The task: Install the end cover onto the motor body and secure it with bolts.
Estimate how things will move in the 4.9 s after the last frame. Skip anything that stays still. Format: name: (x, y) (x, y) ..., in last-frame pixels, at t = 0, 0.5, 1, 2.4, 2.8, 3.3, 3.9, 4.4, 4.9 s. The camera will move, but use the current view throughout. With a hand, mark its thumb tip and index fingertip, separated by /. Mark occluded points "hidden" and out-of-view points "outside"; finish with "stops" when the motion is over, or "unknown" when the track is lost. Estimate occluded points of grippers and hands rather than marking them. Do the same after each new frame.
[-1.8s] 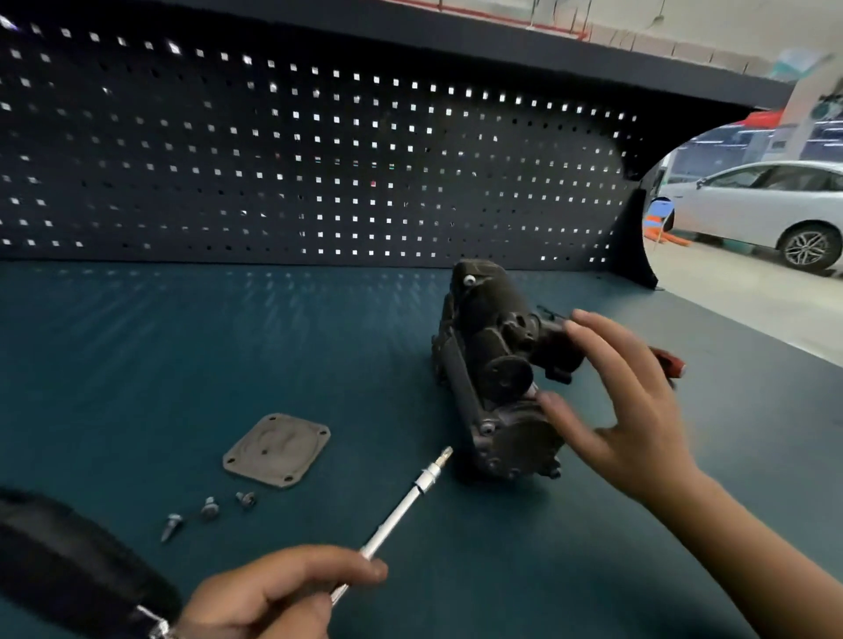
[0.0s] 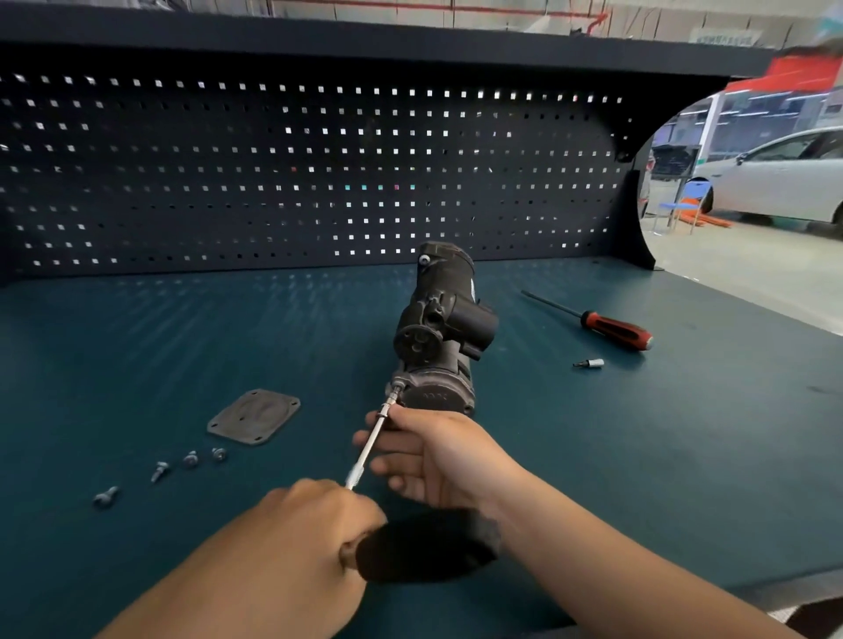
black and silver motor body: (439, 336) (439, 336) (398, 339) (411, 343) (411, 342) (416, 338) (412, 339) (411, 340) (397, 336)
ratchet wrench with extension: (345, 514) (252, 526) (212, 482) (231, 509) (142, 501) (87, 480) (38, 461) stops
left hand: (358, 493)/(396, 463) (270, 597)/(313, 438) (271, 457)/(312, 419) (292, 477)/(325, 421) (221, 481)/(271, 441) unknown
right hand: (378, 405)/(361, 419) (417, 333)/(437, 271) (372, 321)/(395, 273) (401, 315)/(407, 279) (394, 311)/(397, 276) unknown

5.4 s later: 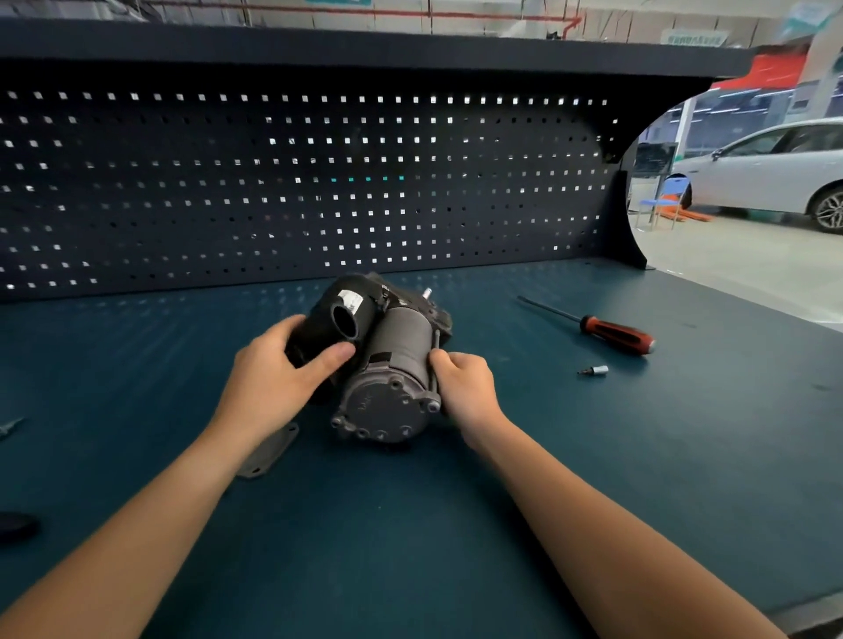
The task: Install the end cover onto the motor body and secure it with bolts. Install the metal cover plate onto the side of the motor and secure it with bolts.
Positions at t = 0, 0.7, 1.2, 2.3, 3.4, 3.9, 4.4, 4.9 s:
black and silver motor body: (382, 356) (388, 368) (391, 353) (395, 353) (389, 338) (388, 341) (349, 347) (349, 347)
ratchet wrench with extension: (13, 526) (13, 526) (13, 526) (13, 526) (13, 526) (13, 526) outside outside
square metal cover plate: (269, 452) (269, 452) (269, 452) (269, 452) (269, 452) (269, 452) (269, 452) (228, 452)
left hand: (348, 344)/(333, 330) (320, 358)/(302, 337) (351, 397)/(328, 334) (364, 407)/(315, 330) (286, 335)/(256, 308) (47, 513)/(51, 496) outside outside
right hand: (432, 356)/(452, 377) (416, 344)/(420, 380) (471, 354)/(482, 338) (455, 364)/(486, 334) (463, 360)/(483, 331) (450, 357)/(486, 317) (422, 369)/(448, 329) (234, 482)/(256, 407)

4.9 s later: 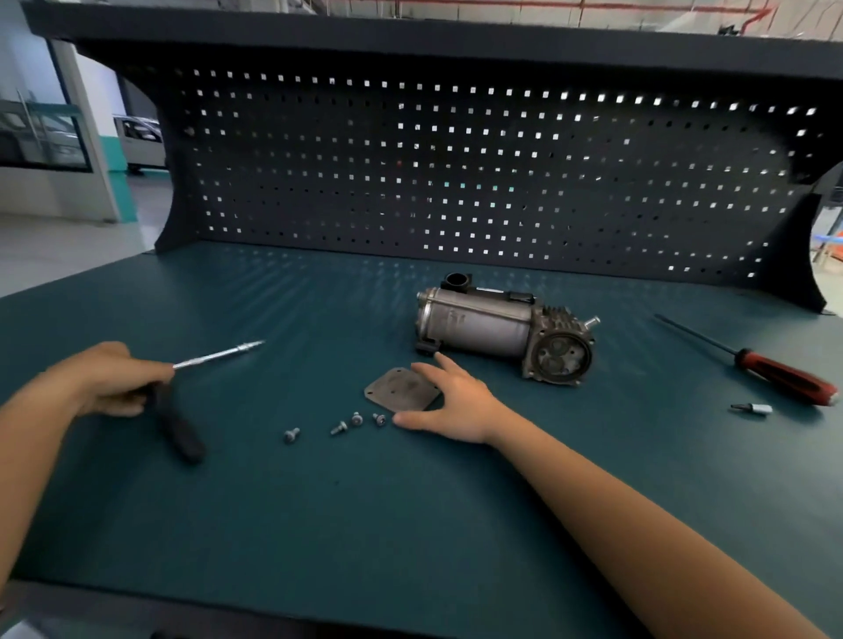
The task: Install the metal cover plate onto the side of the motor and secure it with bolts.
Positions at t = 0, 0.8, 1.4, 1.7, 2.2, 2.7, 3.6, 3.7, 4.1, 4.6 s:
ratchet wrench with extension: (155, 385) (169, 376) (269, 362) stops
square metal cover plate: (400, 390) (509, 375) (574, 362) (572, 355) (564, 358) (568, 351) (574, 356) (575, 358) (578, 356) (572, 350)
short steel bolt: (356, 419) (356, 419) (356, 419) (356, 419) (356, 419) (382, 409) (436, 387) (482, 390) (540, 347) (550, 363)
left hand: (163, 383)/(147, 389) (183, 369)/(168, 383) (300, 339)/(303, 320) (361, 360)/(366, 340) (349, 408)/(365, 398) (367, 435)/(381, 414) (443, 401)/(450, 392) (476, 402)/(492, 397) (539, 352)/(540, 347) (548, 366)/(546, 364)
right hand: (390, 418)/(406, 361) (513, 362)/(519, 351) (574, 347)/(579, 336) (581, 352)/(583, 327) (548, 379)/(554, 316) (544, 371)/(563, 315) (577, 366)/(582, 344) (579, 358)/(582, 341) (576, 351)/(585, 339) (567, 375)/(566, 335)

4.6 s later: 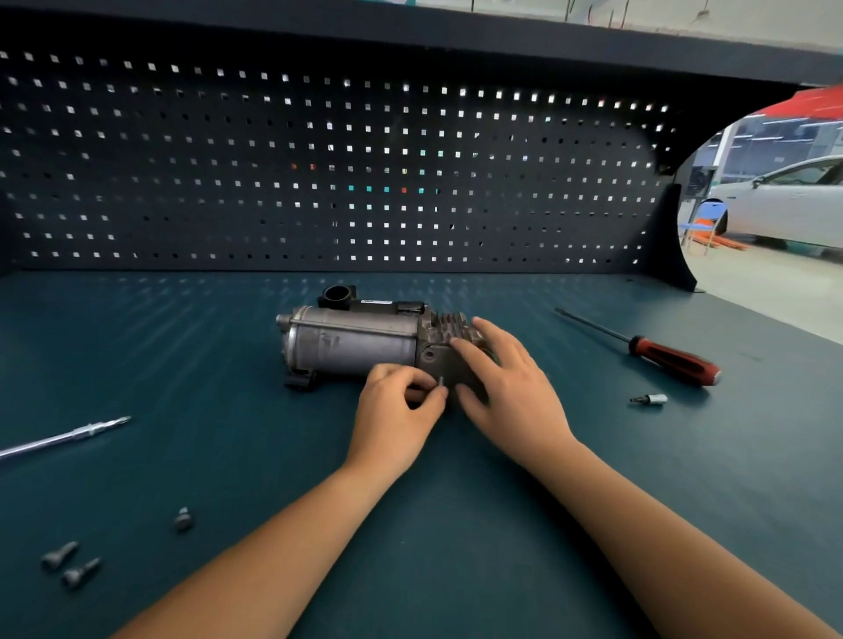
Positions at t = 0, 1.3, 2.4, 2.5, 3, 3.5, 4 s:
ratchet wrench with extension: (29, 447) (29, 447) (29, 447) (29, 447) (29, 447) (29, 447) outside
short steel bolt: (440, 383) (428, 356) (429, 350) (429, 346) (428, 348) (431, 355) (431, 355)
left hand: (440, 386)/(436, 385) (425, 354)/(427, 360) (426, 349)/(426, 359) (427, 343)/(428, 354) (428, 344)/(418, 367) (397, 319)/(404, 357) outside
right hand: (463, 392)/(457, 346) (469, 352)/(472, 337) (483, 366)/(482, 363) (480, 365)/(480, 356) (457, 376)/(469, 332) (469, 373)/(480, 324) (457, 365)/(461, 331)

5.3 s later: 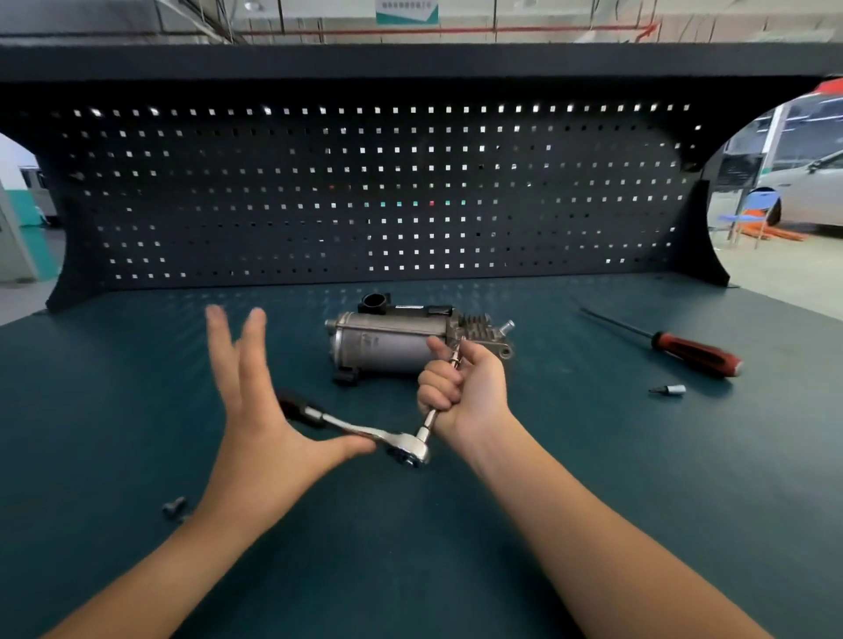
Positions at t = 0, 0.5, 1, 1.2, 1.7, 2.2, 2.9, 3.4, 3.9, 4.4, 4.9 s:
ratchet wrench with extension: (403, 447) (412, 463) (417, 462) (418, 464) (421, 462) (351, 496) (344, 507) stops
square metal cover plate: (493, 358) (493, 358) (493, 358) (493, 358) (493, 358) (493, 358) (493, 358) (493, 358) (493, 358) (479, 364) (475, 369)
short steel bolt: (458, 350) (458, 350) (458, 350) (458, 350) (458, 350) (458, 350) hidden hidden (427, 390) (449, 358) (451, 356)
left hand: (381, 454)/(259, 298) (373, 366)/(364, 394) (373, 368)/(367, 401) (372, 369)/(365, 404) (373, 371)/(369, 405) (330, 361)/(317, 397) (360, 382)/(338, 344) (397, 403)/(419, 390) (420, 390)/(438, 379) (450, 365)/(445, 359) (457, 364)/(449, 359)
right hand: (451, 344)/(436, 347) (450, 374)/(441, 371) (448, 371)/(437, 368) (448, 372)/(437, 372) (448, 370)/(431, 369) (445, 363)/(438, 368) (380, 448)/(390, 445) (395, 434)/(399, 431) (423, 396)/(433, 381) (482, 348)/(485, 324) (483, 353)/(475, 334)

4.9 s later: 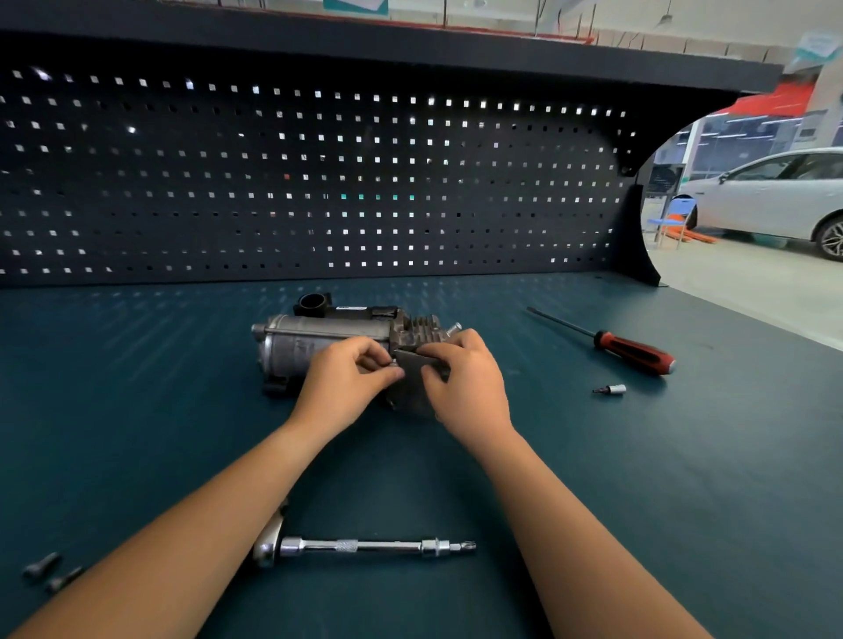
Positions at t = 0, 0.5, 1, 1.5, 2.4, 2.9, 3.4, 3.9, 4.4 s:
ratchet wrench with extension: (269, 540) (269, 540) (269, 540) (269, 540) (269, 540) (269, 540) (269, 540) (268, 530) (212, 447)
left hand: (401, 371)/(391, 366) (400, 365)/(378, 354) (397, 366)/(391, 358) (403, 360)/(397, 355) (402, 354)/(394, 361) (400, 354)/(398, 360) (384, 350)/(392, 360) (299, 458)/(279, 483) (166, 330)/(186, 372)
right hand: (428, 359)/(420, 338) (427, 366)/(411, 354) (431, 359)/(418, 343) (434, 353)/(423, 336) (407, 365)/(401, 357) (408, 353)/(398, 364) stops

